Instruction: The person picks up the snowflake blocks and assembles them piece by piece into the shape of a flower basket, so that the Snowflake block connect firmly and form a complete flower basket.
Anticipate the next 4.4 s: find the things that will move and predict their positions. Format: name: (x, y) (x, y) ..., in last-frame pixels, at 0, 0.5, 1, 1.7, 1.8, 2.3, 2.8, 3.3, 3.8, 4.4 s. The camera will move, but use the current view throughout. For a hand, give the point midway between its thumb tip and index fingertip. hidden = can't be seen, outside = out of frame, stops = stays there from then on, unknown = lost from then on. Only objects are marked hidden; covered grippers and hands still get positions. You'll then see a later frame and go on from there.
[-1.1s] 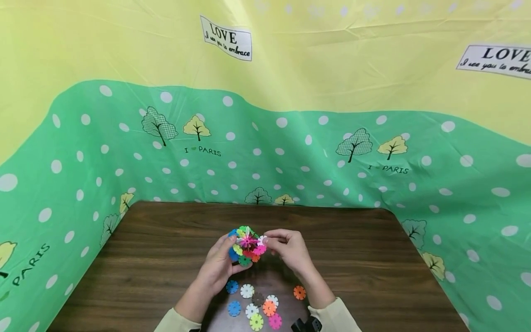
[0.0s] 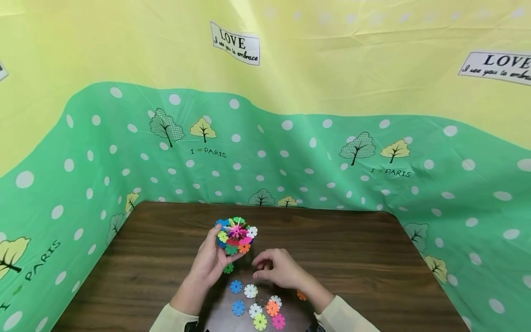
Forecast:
multicolored snowflake block basket: (236, 236) (238, 237) (240, 236) (244, 239) (245, 240) (249, 243) (249, 243) (249, 243) (247, 238) (242, 234)
white snowflake block: (252, 231) (255, 234) (254, 235) (258, 242) (259, 243) (263, 248) (264, 250) (263, 251) (259, 247) (251, 241)
white snowflake block: (251, 290) (249, 291) (253, 283) (272, 230) (272, 230) (267, 235) (267, 237) (265, 238) (263, 236) (257, 232)
left hand: (232, 223) (238, 229) (239, 229) (243, 233) (244, 234) (248, 235) (249, 236) (248, 235) (246, 234) (241, 232)
right hand: (261, 273) (255, 292) (260, 283) (282, 231) (281, 231) (277, 235) (276, 236) (274, 239) (274, 233) (270, 234)

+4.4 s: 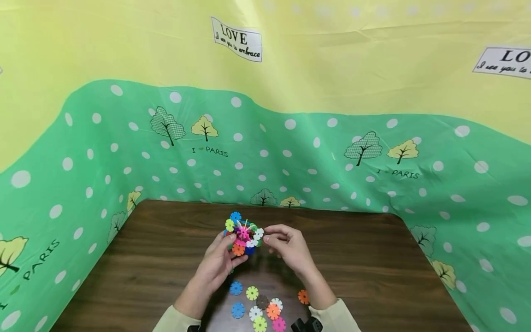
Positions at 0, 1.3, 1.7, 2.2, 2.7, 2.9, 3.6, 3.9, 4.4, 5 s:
multicolored snowflake block basket: (243, 235) (235, 229) (235, 230) (243, 236) (250, 242) (251, 241) (254, 244) (251, 243) (247, 237) (220, 222)
white snowflake block: (252, 243) (241, 238) (240, 240) (246, 248) (252, 255) (254, 256) (258, 260) (251, 257) (245, 249) (216, 233)
white snowflake block: (258, 233) (249, 229) (250, 230) (256, 240) (263, 248) (265, 249) (268, 252) (263, 251) (257, 244) (228, 227)
yellow snowflake block: (252, 292) (252, 292) (255, 278) (271, 236) (268, 238) (269, 239) (267, 241) (265, 241) (262, 236) (235, 220)
left hand: (242, 233) (231, 227) (232, 226) (240, 233) (247, 236) (248, 238) (255, 239) (247, 236) (243, 231) (216, 217)
right hand: (272, 236) (258, 296) (262, 279) (281, 235) (278, 236) (279, 237) (278, 241) (276, 239) (273, 237) (250, 255)

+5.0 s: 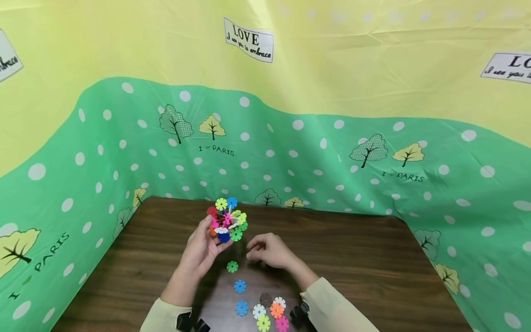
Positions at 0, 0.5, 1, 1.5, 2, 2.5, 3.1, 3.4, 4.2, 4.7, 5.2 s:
multicolored snowflake block basket: (227, 220) (225, 219) (230, 221) (244, 231) (254, 239) (257, 243) (259, 242) (258, 239) (286, 242) (300, 241) (300, 242)
white snowflake block: (222, 231) (220, 230) (225, 233) (235, 241) (243, 248) (247, 253) (249, 253) (248, 250) (279, 252) (293, 249) (295, 249)
white snowflake block: (234, 225) (232, 225) (237, 229) (248, 241) (256, 250) (260, 256) (262, 254) (261, 250) hidden hidden hidden
yellow snowflake block: (241, 219) (240, 218) (245, 223) (258, 235) (266, 246) (270, 251) (271, 250) (271, 246) (298, 248) (312, 245) (312, 245)
green snowflake block: (232, 267) (232, 267) (237, 264) (266, 238) (272, 236) (272, 238) (272, 238) (272, 233) (299, 234) (312, 234) (312, 237)
left hand: (222, 215) (219, 215) (224, 217) (237, 224) (248, 231) (252, 232) (254, 233) (252, 231) (280, 239) (295, 241) (295, 240)
right hand: (255, 253) (240, 265) (247, 265) (276, 241) (283, 235) (282, 238) (282, 239) (285, 232) (308, 236) (322, 236) (323, 242)

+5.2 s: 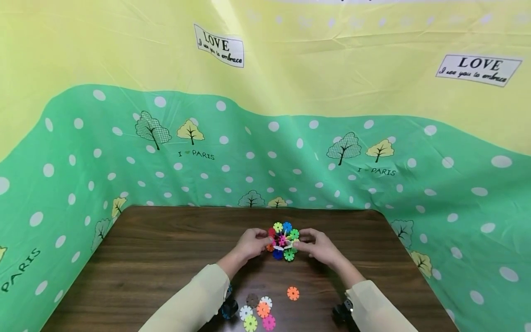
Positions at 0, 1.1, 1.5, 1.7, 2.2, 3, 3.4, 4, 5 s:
blue snowflake block: (225, 289) (225, 289) (225, 289) (225, 289) (226, 290) (225, 287) (224, 285) (242, 240) (248, 247)
orange snowflake block: (293, 293) (293, 293) (293, 293) (293, 293) (291, 293) (292, 292) (291, 290) (266, 241) (256, 247)
left hand: (279, 239) (278, 236) (246, 250) (234, 268) (234, 285) (234, 288) (233, 287) (248, 242) (256, 249)
right hand: (305, 239) (305, 237) (306, 259) (303, 276) (300, 291) (302, 294) (301, 291) (275, 242) (264, 246)

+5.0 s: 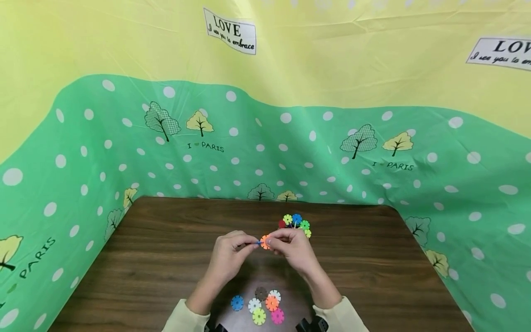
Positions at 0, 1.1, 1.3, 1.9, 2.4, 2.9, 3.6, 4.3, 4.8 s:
blue snowflake block: (257, 243) (237, 229) (238, 230) (241, 231) (244, 234) (246, 235) (247, 234) hidden hidden
orange snowflake block: (265, 243) (243, 223) (243, 223) (244, 223) (248, 225) (251, 227) (254, 234) (255, 241) hidden
orange snowflake block: (272, 303) (270, 303) (270, 302) (273, 286) (259, 233) (259, 232) (263, 233) (260, 237) (240, 232)
white snowflake block: (275, 296) (275, 296) (275, 296) (267, 282) (257, 260) stops
left hand: (266, 245) (246, 231) (247, 231) (247, 231) (251, 232) (254, 234) (255, 234) (260, 238) (247, 235)
right hand: (274, 242) (278, 298) (278, 302) (278, 289) (269, 236) (270, 233) (273, 231) (267, 238) (257, 249)

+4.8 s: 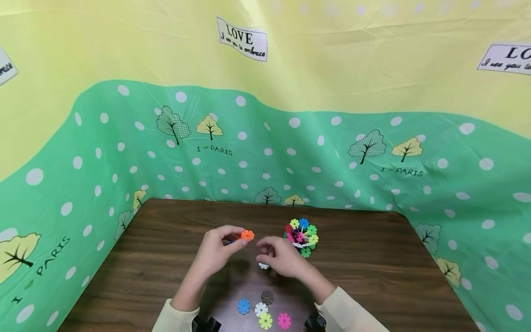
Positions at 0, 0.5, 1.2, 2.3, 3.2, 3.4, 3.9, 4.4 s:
blue snowflake block: hidden (235, 251) (239, 252) (245, 257) (244, 258) (237, 251) stops
white snowflake block: (264, 265) (264, 264) (266, 239) (267, 238) (265, 239) (256, 229) (258, 233) (259, 234)
right hand: (264, 253) (270, 266) (275, 237) (276, 240) (277, 243) (275, 247) (275, 293) (275, 290)

